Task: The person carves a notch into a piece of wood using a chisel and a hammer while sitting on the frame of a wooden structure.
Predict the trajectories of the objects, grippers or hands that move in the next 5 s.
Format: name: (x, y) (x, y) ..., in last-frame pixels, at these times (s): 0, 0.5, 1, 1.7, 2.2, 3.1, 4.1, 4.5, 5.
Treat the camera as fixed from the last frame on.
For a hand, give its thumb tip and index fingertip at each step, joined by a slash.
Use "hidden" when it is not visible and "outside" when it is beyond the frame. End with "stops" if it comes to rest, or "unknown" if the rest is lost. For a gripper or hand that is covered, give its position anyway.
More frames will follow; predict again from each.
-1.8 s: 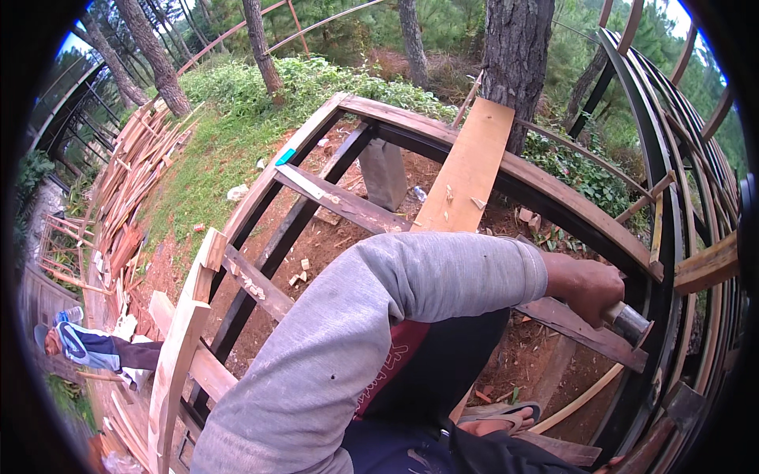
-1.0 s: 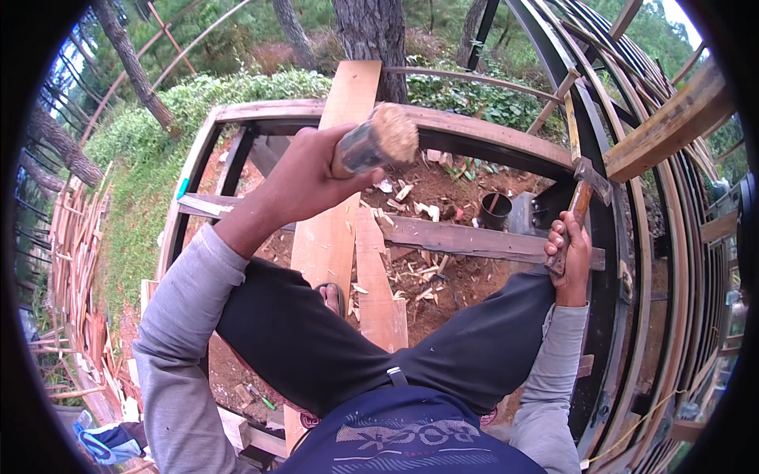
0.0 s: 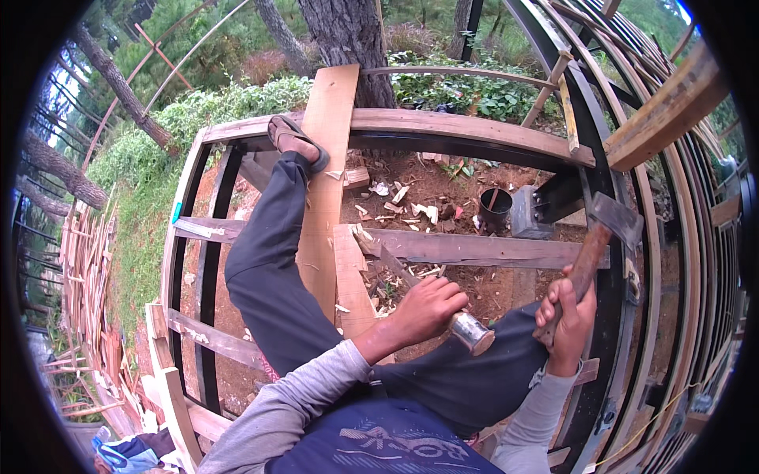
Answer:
wood-handled chisel with metal collar: (441, 308) (421, 239) (419, 215) (416, 201) (415, 197) (407, 211) (425, 229) (412, 216) (407, 206)
wood-handled hatchet used as a hammer: (589, 261) (525, 242) (511, 207) (521, 207) (518, 171) (437, 238) (462, 270) (455, 276) (457, 281)
left hand: (463, 315)/(458, 306) (426, 237)/(421, 227) (418, 211)/(412, 204) (417, 201)/(410, 191) (412, 199)/(406, 189) (404, 209)/(395, 201) (435, 215)/(421, 216) (419, 206)/(410, 206) (414, 197)/(406, 193)
right hand: (569, 279)/(568, 269) (498, 271)/(510, 262) (481, 245)/(496, 236) (490, 241)/(503, 229) (505, 204)/(515, 191) (471, 267)/(478, 261) (449, 292)/(455, 292) (442, 287)/(447, 290) (439, 288)/(447, 288)

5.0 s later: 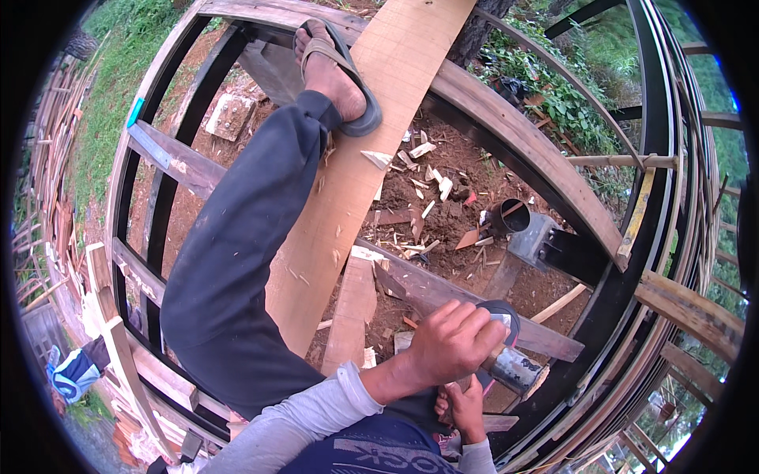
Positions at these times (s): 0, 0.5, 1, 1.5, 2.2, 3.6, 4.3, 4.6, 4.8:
wood-handled chisel with metal collar: (480, 352) (481, 337) (483, 307) (479, 300) (412, 316) (409, 334) (483, 299) (484, 304) (489, 301)
wood-handled hatchet used as a hammer: (465, 382) (476, 359) (531, 395) (505, 419) (517, 428) (491, 362) (483, 364) (499, 366) (582, 380)
left hand: (493, 339)/(488, 334) (495, 319)/(483, 319) (489, 306)/(484, 294) (481, 312)/(473, 298) (431, 320)/(419, 310) (447, 315)/(427, 304) (505, 320)/(493, 286) (501, 323)/(487, 292) (495, 315)/(485, 292)
right hand: (446, 381)/(450, 377) (456, 383)/(461, 380) (513, 424)/(523, 410) (540, 463)/(544, 452) (470, 444)/(479, 434) (465, 382)/(462, 377) (456, 382)/(455, 378) (477, 386)/(478, 378) (554, 400)/(556, 386)

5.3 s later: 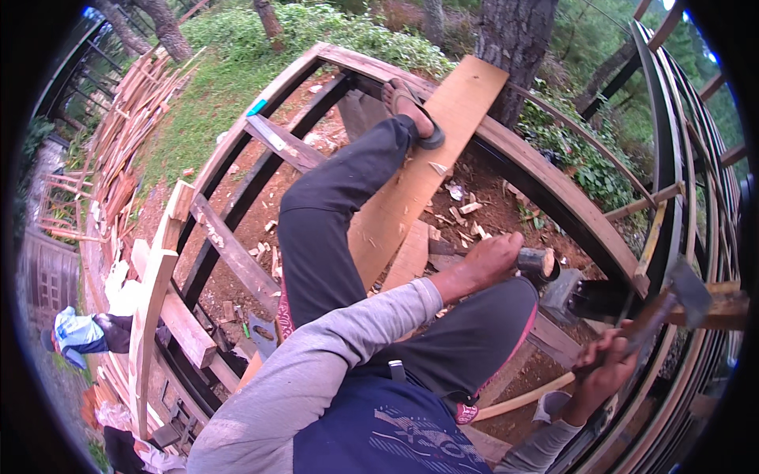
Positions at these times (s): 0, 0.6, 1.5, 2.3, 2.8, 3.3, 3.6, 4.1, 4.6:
wood-handled chisel with metal collar: (519, 258) (434, 239) (499, 241) (499, 253) (428, 247) (441, 223) (485, 202) (490, 217) (493, 221)
wood-handled hatchet used as a hammer: (650, 320) (552, 319) (589, 318) hidden (615, 351) (551, 337) (558, 340) (570, 328) (549, 268)
left hand: (508, 259)/(509, 245) (455, 248)/(451, 242) (513, 261)/(502, 239) (506, 273)/(497, 249) (454, 259)/(447, 246) (469, 240)/(455, 231) (509, 220)/(490, 216) (508, 240)/(504, 221) (510, 241)/(506, 223)
right hand: (626, 345)/(629, 326) (529, 336)/(531, 333) (569, 332)/(572, 325) (616, 390)/(621, 379) (571, 372)/(579, 361) (518, 365)/(524, 356) (527, 363)/(532, 355) (543, 350)/(546, 346) (548, 296)/(547, 295)

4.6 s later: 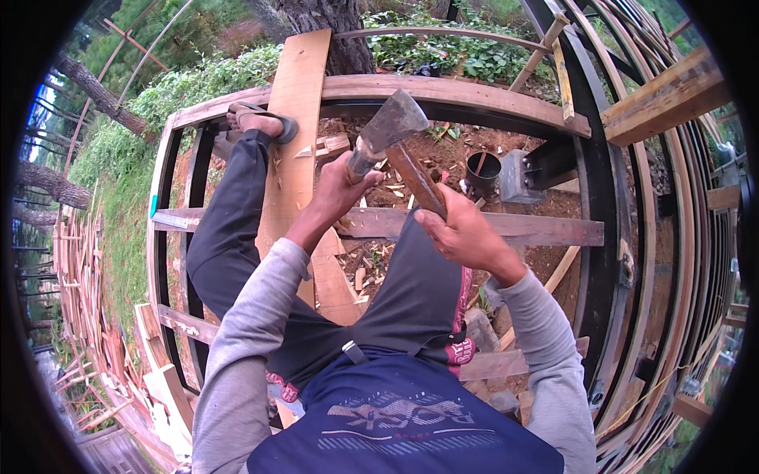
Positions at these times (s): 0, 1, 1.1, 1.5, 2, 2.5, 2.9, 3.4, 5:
wood-handled chisel with metal collar: (357, 167) (356, 179) (351, 199) (273, 226) (337, 156) (347, 154) (352, 157) (345, 161) (433, 242)
wood-handled hatchet used as a hammer: (413, 175) (389, 220) (389, 233) (451, 218) (434, 233) (521, 121) (384, 150) (349, 185) (483, 256)
left hand: (384, 173)/(372, 159) (377, 194)/(369, 173) (372, 207)/(362, 192) (279, 217)/(273, 215) (364, 155)/(348, 163) (375, 158)/(367, 148) (374, 161)/(365, 151) (373, 170)/(364, 156) (446, 231)/(435, 232)
right hand: (428, 203)/(432, 201) (542, 274)/(522, 275) (417, 276)/(424, 273) (433, 255)/(437, 257) (424, 266)/(427, 268) (498, 162)/(499, 149) (395, 190)/(404, 191) (514, 164)/(501, 138) (463, 289)/(462, 281)

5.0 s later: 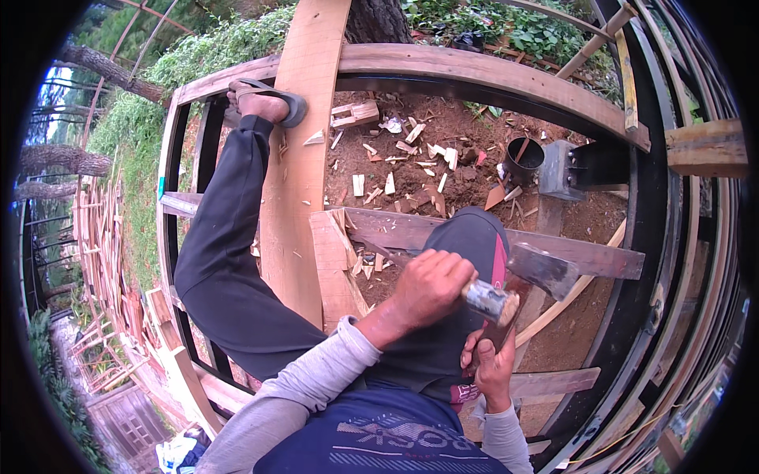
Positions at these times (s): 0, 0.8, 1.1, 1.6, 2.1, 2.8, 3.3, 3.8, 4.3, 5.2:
wood-handled chisel with metal collar: (457, 288) (437, 243) (434, 248) (416, 252) (408, 266) (421, 334) (430, 289) (420, 225) (420, 227) (389, 240)
wood-handled hatchet used as a hammer: (512, 302) (502, 301) (656, 468) hidden hidden (615, 473) (537, 332) (592, 354) (623, 447) hidden
left hand: (474, 275)/(461, 277) (431, 239)/(428, 232) (432, 248)/(427, 237) (424, 253)/(413, 243) (416, 269)/(406, 259) (445, 352)/(443, 349) (444, 279)/(435, 278) (425, 225)/(418, 211) (421, 222)/(413, 210) (395, 240)/(384, 230)

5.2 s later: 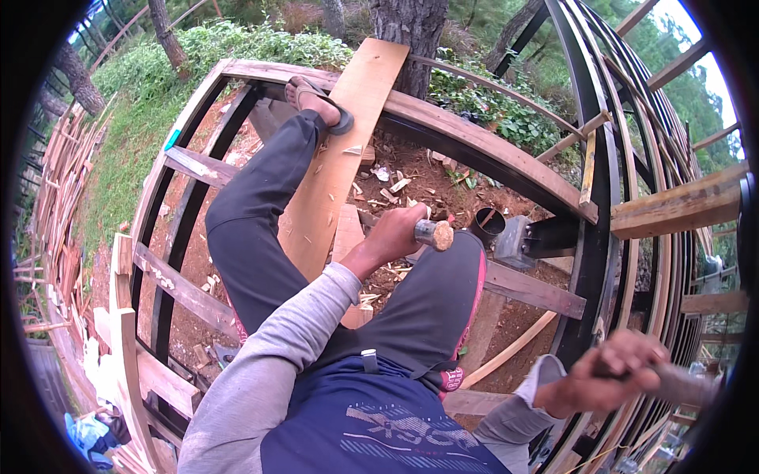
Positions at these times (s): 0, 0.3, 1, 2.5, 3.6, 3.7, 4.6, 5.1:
wood-handled chisel with metal collar: (419, 230) (401, 246) (412, 293) (418, 218) (412, 227) (338, 191) (300, 240) hidden
wood-handled hatchet used as a hammer: (658, 379) (448, 289) (483, 299) (655, 337) (539, 330) (527, 353) (520, 457) (533, 441)
left hand: (422, 231)/(420, 220) (410, 247)/(404, 237) (429, 299)/(420, 289) (423, 213)/(413, 209) (425, 226)/(410, 212) (366, 194)/(361, 189) (220, 190)/(251, 208) unknown
right hand: (652, 365)/(648, 360) (422, 324)/(427, 326) (461, 313)/(457, 316) (672, 330)/(669, 323) (500, 344)/(500, 345) (483, 367)/(488, 363) (501, 452)/(512, 439) (516, 448)/(518, 429)

